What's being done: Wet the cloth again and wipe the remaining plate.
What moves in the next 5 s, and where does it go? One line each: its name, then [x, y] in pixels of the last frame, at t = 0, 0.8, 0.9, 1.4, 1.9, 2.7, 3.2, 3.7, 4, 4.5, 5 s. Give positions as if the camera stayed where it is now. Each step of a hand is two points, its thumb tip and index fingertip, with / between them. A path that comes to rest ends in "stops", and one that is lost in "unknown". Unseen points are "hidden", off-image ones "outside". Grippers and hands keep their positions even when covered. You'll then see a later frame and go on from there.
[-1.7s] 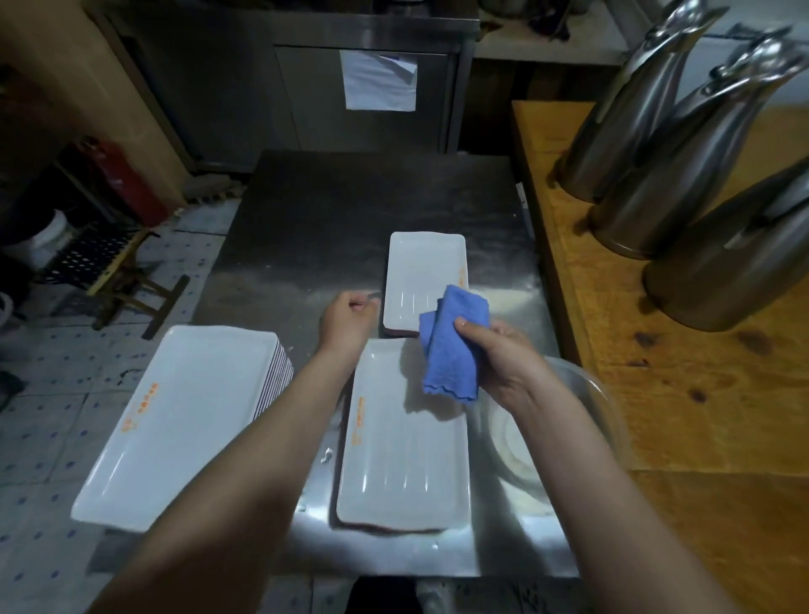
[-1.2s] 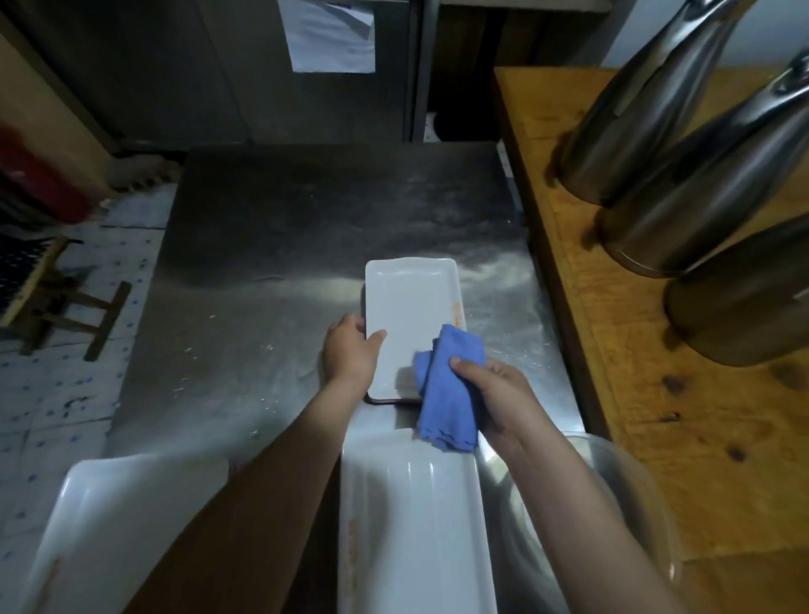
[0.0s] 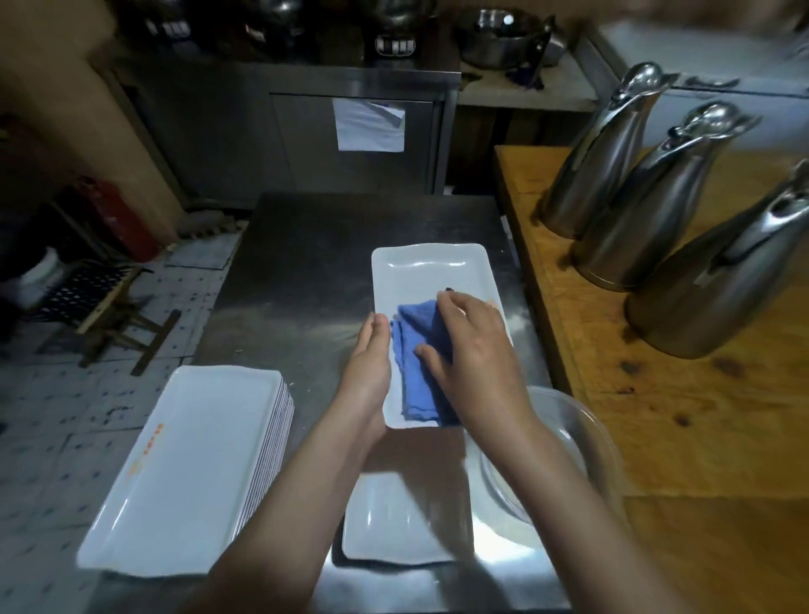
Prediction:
blue cloth: [422, 361] [449, 486] [455, 463] [442, 382] [422, 406] [453, 390] [452, 356] [431, 435] [453, 466] [447, 443] [443, 426]
white rectangular plate: [440, 329] [501, 442] [505, 437] [504, 434] [471, 445] [422, 416] [469, 448] [433, 431] [420, 454] [415, 450] [403, 438]
left hand: [380, 313]/[401, 309] [414, 390]/[427, 372] [418, 392]/[430, 371] [430, 386]/[427, 362] [394, 398]/[398, 370] [346, 371]/[368, 355] [390, 398]/[407, 379] [359, 389]/[391, 377] [345, 400]/[382, 407] [341, 397]/[381, 405] [328, 397]/[367, 410]
right hand: [420, 338]/[441, 284] [438, 464]/[427, 389] [449, 429]/[441, 360] [434, 355]/[420, 294] [410, 397]/[397, 332] [452, 374]/[438, 319] [445, 342]/[443, 287] [426, 424]/[418, 356] [451, 462]/[444, 395] [447, 421]/[441, 364] [444, 401]/[439, 359]

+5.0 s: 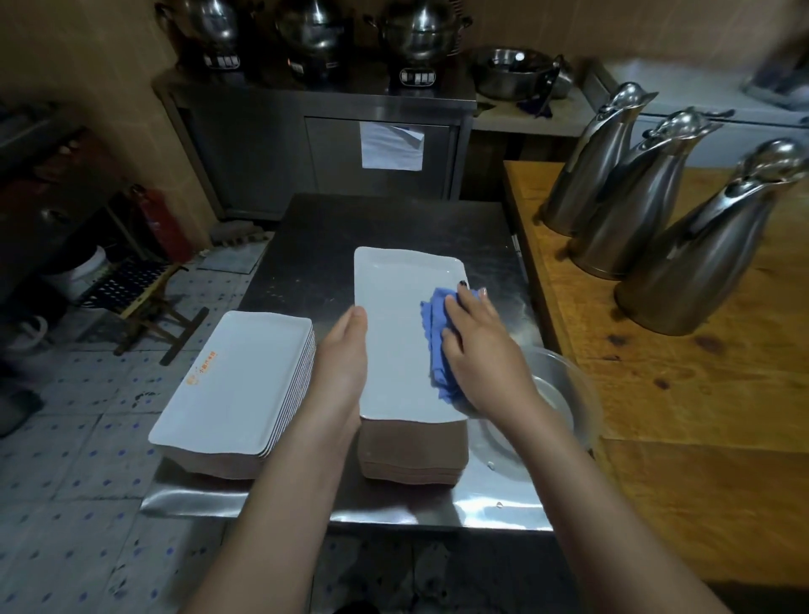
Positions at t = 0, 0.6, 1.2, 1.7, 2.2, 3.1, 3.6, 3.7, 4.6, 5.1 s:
blue cloth: [445, 344] [458, 332] [458, 352] [463, 370] [464, 393] [451, 360] [459, 327] [459, 326] [489, 332] [596, 345]
white rectangular plate: [412, 334] [423, 327] [430, 336] [415, 378] [413, 394] [415, 409] stops
white rectangular plate: hidden hidden hidden [433, 290] [433, 290] [433, 290] [430, 292] [430, 294] [428, 263] [520, 270]
left hand: [356, 304]/[386, 312] [363, 300]/[390, 305] [372, 309]/[385, 305] [367, 354]/[382, 351] [371, 376]/[373, 408] [375, 332]/[377, 335] [410, 296]/[397, 301] [410, 299]/[398, 301] [395, 259]/[393, 265] [481, 264]/[480, 264]
right hand: [446, 320]/[443, 293] [455, 316]/[480, 281] [464, 328]/[474, 302] [471, 339]/[462, 329] [464, 367]/[461, 364] [447, 337]/[448, 336] [459, 305]/[462, 311] [458, 304]/[460, 309] [485, 304]/[488, 308] [596, 313]/[602, 322]

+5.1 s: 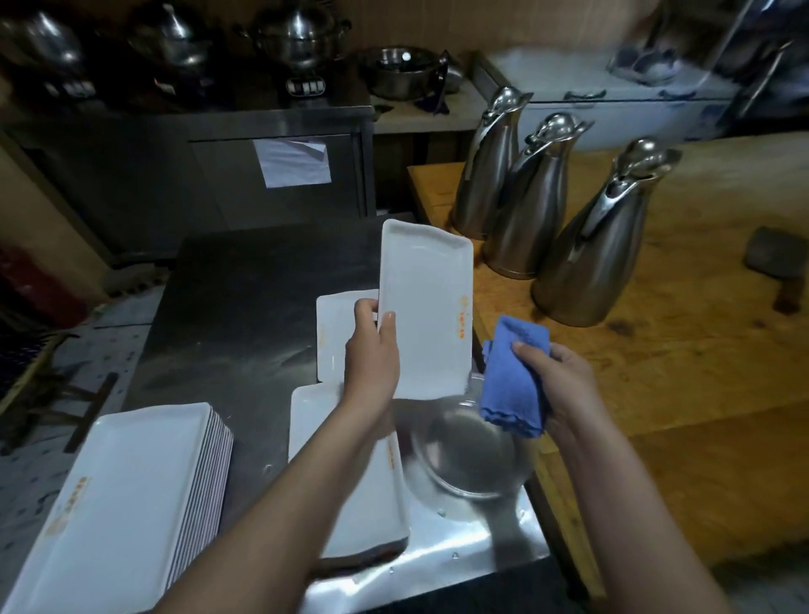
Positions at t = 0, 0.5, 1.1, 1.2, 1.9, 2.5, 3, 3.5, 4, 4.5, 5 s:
blue cloth: [514, 376] [518, 400] [413, 401] [395, 404] [352, 378] [327, 344] [351, 327] [269, 396] [314, 376] [304, 387] [342, 334]
white rectangular plate: [426, 310] [455, 331] [417, 349] [411, 354] [326, 369] [318, 385] [316, 388] [293, 352] [267, 363] [293, 361] [304, 365]
left hand: [385, 310]/[385, 310] [416, 333]/[409, 327] [378, 370]/[397, 383] [369, 362]/[391, 375] [269, 356]/[293, 350] [248, 366]/[275, 360] [253, 369]/[283, 364] [218, 343]/[245, 335] [205, 342]/[233, 341] [228, 334]/[260, 345] [249, 340]/[278, 348]
right hand: [509, 342]/[516, 351] [510, 368]/[513, 369] [399, 366]/[408, 350] [376, 372]/[384, 334] [349, 355]/[350, 309] [325, 339]/[326, 298] [349, 324]/[352, 285] [268, 401]/[264, 343] [312, 382]/[315, 331] [296, 400]/[301, 343] [340, 338]/[348, 293]

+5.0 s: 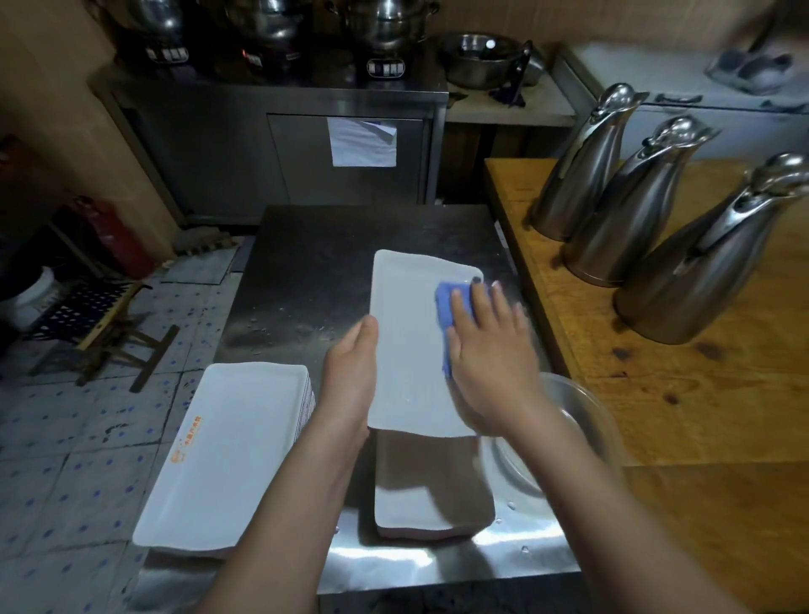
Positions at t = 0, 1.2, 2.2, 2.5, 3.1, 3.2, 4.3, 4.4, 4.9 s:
blue cloth: [451, 319] [465, 314] [444, 424] [457, 424] [486, 447] [485, 450] [464, 357] [461, 347] [462, 342]
white rectangular plate: [426, 344] [451, 353] [418, 395] [417, 419] [429, 446] [429, 444] [429, 452] stops
left hand: [372, 313]/[400, 325] [393, 320]/[419, 330] [359, 375]/[381, 369] [360, 398]/[387, 402] [380, 438]/[389, 448] [382, 438]/[385, 444] [386, 321]/[385, 323] [393, 317]/[387, 321] [399, 319]/[395, 325]
right hand: [451, 322]/[460, 280] [465, 317]/[465, 285] [438, 389]/[443, 385] [456, 385]/[468, 367] [487, 423]/[483, 414] [484, 426]/[479, 417] [460, 336]/[459, 345] [456, 326]/[451, 335] [457, 313]/[452, 330]

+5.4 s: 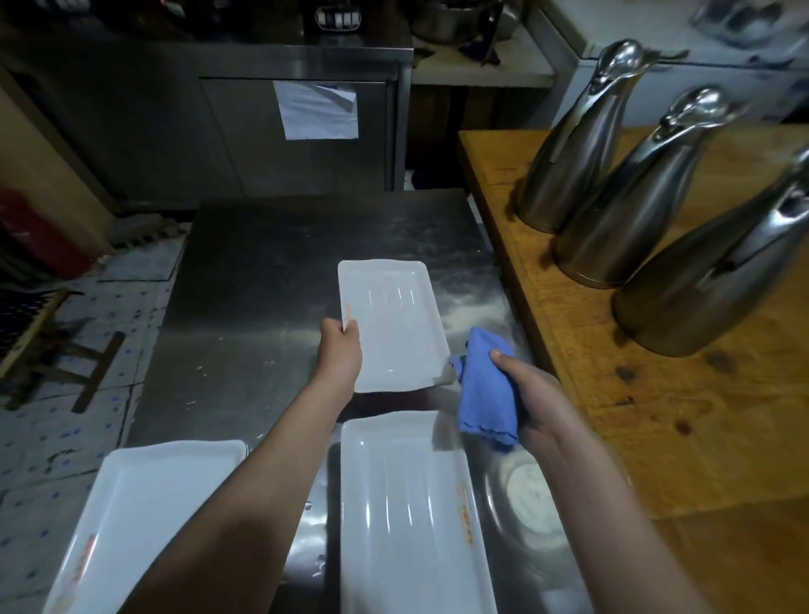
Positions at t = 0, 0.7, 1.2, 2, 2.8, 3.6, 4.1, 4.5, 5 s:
blue cloth: [488, 389] [631, 456] [642, 482] [392, 495] [356, 361] [394, 389] [423, 409] [364, 485] [408, 385]
white rectangular plate: [393, 325] [597, 406] [619, 438] [446, 459] [401, 493] [390, 480] [371, 466] [364, 491] [383, 510]
left hand: [347, 320]/[346, 331] [506, 365]/[495, 373] [523, 390]/[509, 397] [358, 413]/[373, 407] [320, 424]/[346, 399] [315, 422]/[342, 401] [304, 404]/[323, 385] [285, 416]/[324, 424] [306, 421]/[343, 428]
right hand: [484, 356]/[470, 363] [634, 415]/[617, 425] [646, 440]/[628, 448] [384, 470]/[383, 394] [359, 346]/[351, 285] [379, 398]/[397, 336] [419, 400]/[420, 345] [356, 504]/[343, 426] [401, 390]/[416, 331]

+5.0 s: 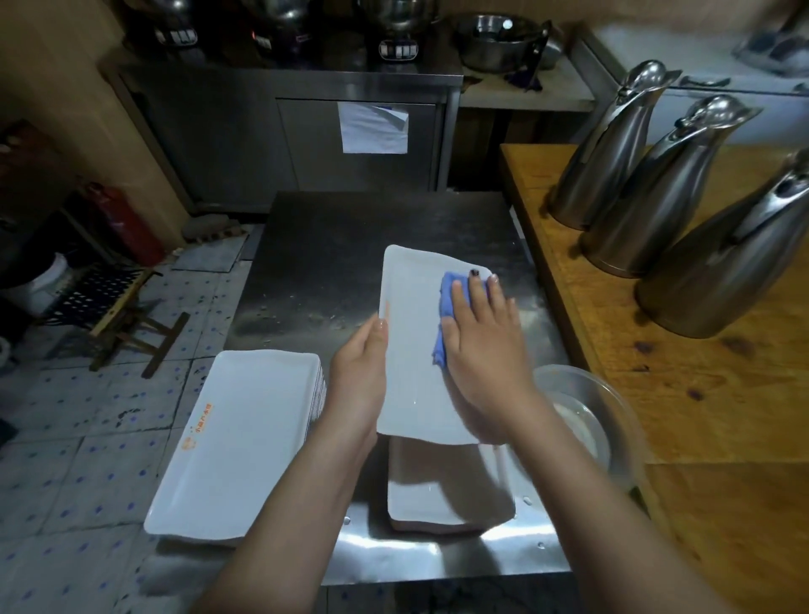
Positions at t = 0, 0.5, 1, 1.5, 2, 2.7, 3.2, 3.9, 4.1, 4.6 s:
blue cloth: [453, 310] [444, 352] [430, 363] [416, 356] [423, 351] [467, 329] [506, 388] [553, 471] [557, 471] [527, 470]
white rectangular plate: [440, 346] [420, 337] [428, 351] [437, 342] [432, 338] [447, 362] [446, 373] [447, 437] [447, 430] [442, 426]
left hand: [380, 313]/[407, 319] [364, 309]/[388, 313] [376, 324]/[398, 326] [380, 317]/[406, 321] [378, 309]/[404, 318] [389, 326]/[414, 336] [387, 347]/[414, 347] [393, 412]/[406, 425] [394, 409]/[408, 431] [397, 419]/[393, 414]
right hand: [448, 311]/[461, 270] [442, 347]/[441, 305] [420, 359]/[423, 316] [409, 351]/[405, 311] [419, 350]/[417, 307] [463, 321]/[465, 290] [501, 382]/[512, 349] [557, 447]/[568, 421] [561, 451]/[572, 426] [533, 451]/[535, 452]

